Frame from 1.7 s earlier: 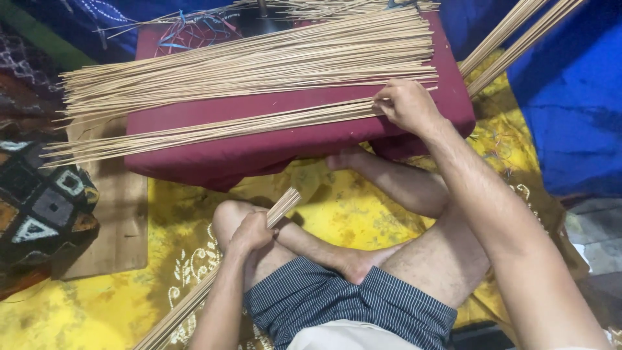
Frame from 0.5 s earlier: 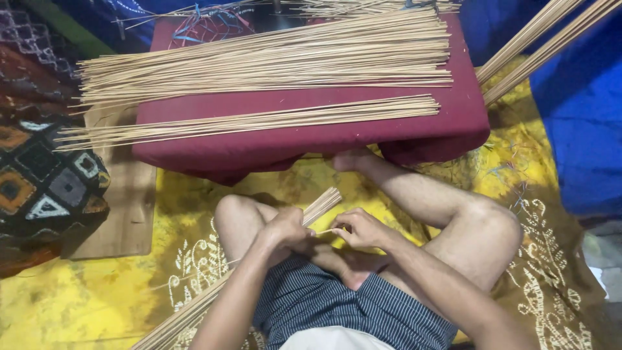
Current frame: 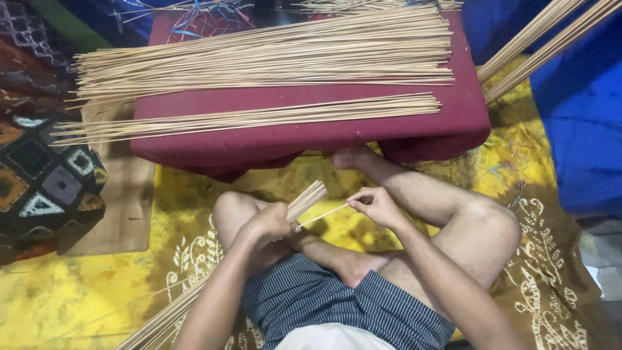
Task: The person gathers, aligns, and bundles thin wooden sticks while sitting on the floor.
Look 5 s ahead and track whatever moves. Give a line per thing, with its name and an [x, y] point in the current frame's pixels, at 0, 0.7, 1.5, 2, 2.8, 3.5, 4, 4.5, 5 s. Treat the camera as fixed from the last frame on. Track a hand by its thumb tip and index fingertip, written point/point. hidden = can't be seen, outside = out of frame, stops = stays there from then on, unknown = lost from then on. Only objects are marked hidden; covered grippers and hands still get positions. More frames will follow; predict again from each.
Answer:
bundle of thin wooden sticks: [192, 296] [186, 315] [196, 302] [189, 312] [161, 272] [169, 255] [176, 256] [178, 266] [167, 253]
left hand: [297, 231]/[286, 233] [312, 232]/[299, 232] [322, 235]/[307, 225] [318, 226]/[305, 227] [306, 246]/[301, 236] [312, 235]/[309, 229] [322, 233]/[308, 217] [315, 237]/[302, 231] [319, 234]/[302, 222]
right hand: [350, 207]/[348, 204] [344, 203]/[348, 197] [342, 201]/[347, 198] [346, 197]/[350, 196] [372, 155]/[339, 167] [342, 235]/[351, 229] [344, 214]/[348, 205] [341, 221]/[343, 206] [345, 216]/[349, 207]

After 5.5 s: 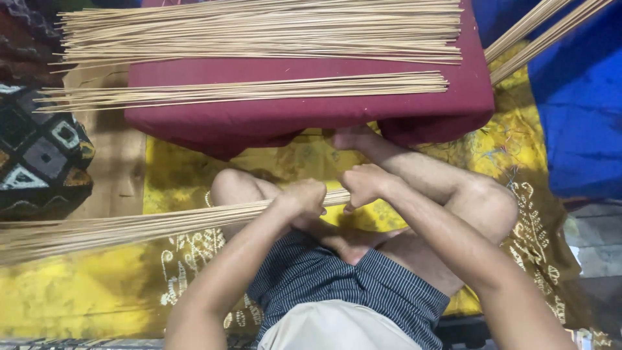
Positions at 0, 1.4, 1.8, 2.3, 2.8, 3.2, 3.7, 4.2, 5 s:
bundle of thin wooden sticks: [173, 223] [179, 235] [179, 233] [181, 237] [180, 227] [182, 223] [179, 224] [179, 218] [183, 222]
left hand: [320, 211]/[312, 206] [322, 216]/[311, 205] [310, 208]/[310, 204] [305, 208]/[307, 204] [312, 211]/[309, 207] [310, 212]/[307, 207] [304, 213]/[303, 207] [316, 202]/[313, 191] [312, 195]/[308, 189]
right hand: [346, 208]/[353, 194] [348, 192]/[351, 185] [345, 194]/[348, 178] [404, 124]/[365, 133] [354, 147]/[330, 164] [371, 142]/[340, 156] [338, 191]/[336, 179] [347, 205]/[350, 199] [363, 164]/[357, 150]

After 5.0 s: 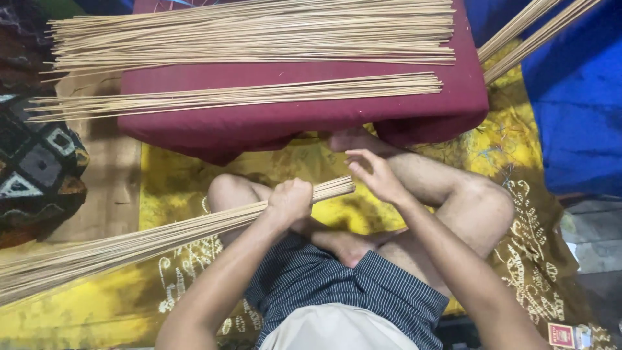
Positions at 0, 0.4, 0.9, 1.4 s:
bundle of thin wooden sticks: [173, 236] [171, 237] [154, 260] [163, 255]
left hand: [305, 202]/[301, 196] [305, 213]/[302, 206] [280, 209]/[274, 201] [275, 207]/[276, 203]
right hand: [354, 170]/[348, 157] [376, 141]/[345, 152] [364, 126]/[363, 122] [375, 78]/[372, 75]

